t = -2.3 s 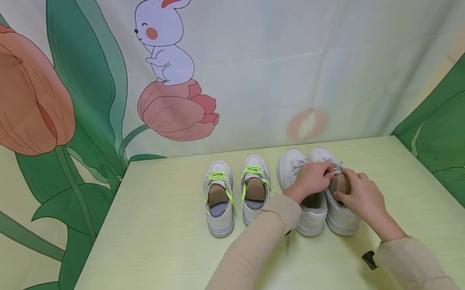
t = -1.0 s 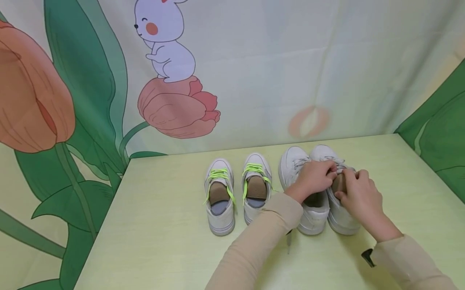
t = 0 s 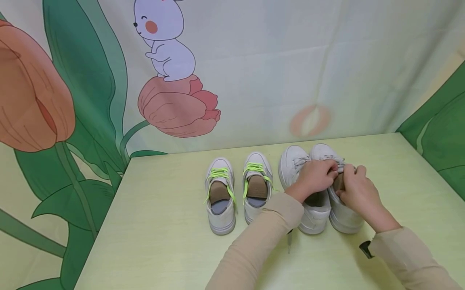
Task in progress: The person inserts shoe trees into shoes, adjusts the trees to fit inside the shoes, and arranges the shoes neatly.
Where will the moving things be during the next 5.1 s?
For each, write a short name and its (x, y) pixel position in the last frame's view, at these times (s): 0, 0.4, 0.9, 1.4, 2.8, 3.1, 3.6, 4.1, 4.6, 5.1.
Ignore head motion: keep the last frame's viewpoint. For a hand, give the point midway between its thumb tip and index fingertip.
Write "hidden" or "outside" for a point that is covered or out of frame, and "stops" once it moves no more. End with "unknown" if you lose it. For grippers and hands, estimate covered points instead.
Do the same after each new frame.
right hand: (326, 180) (326, 180) (324, 179) (323, 179) (326, 178) (327, 177) (327, 178) (328, 179) (327, 179) (332, 169)

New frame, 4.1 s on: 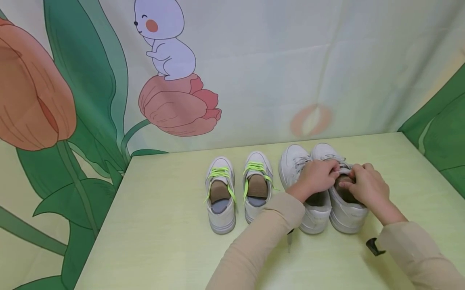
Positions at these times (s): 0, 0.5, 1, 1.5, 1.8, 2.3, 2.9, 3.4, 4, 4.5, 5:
left hand: (320, 170) (320, 170) (321, 170) (321, 170) (321, 169) (321, 170) (319, 176) (318, 184) (305, 171) (251, 145) (206, 142)
right hand: (329, 178) (328, 179) (333, 168) (333, 167) (333, 168) (334, 168) (335, 171) (337, 170) (345, 162) (351, 149) (356, 138)

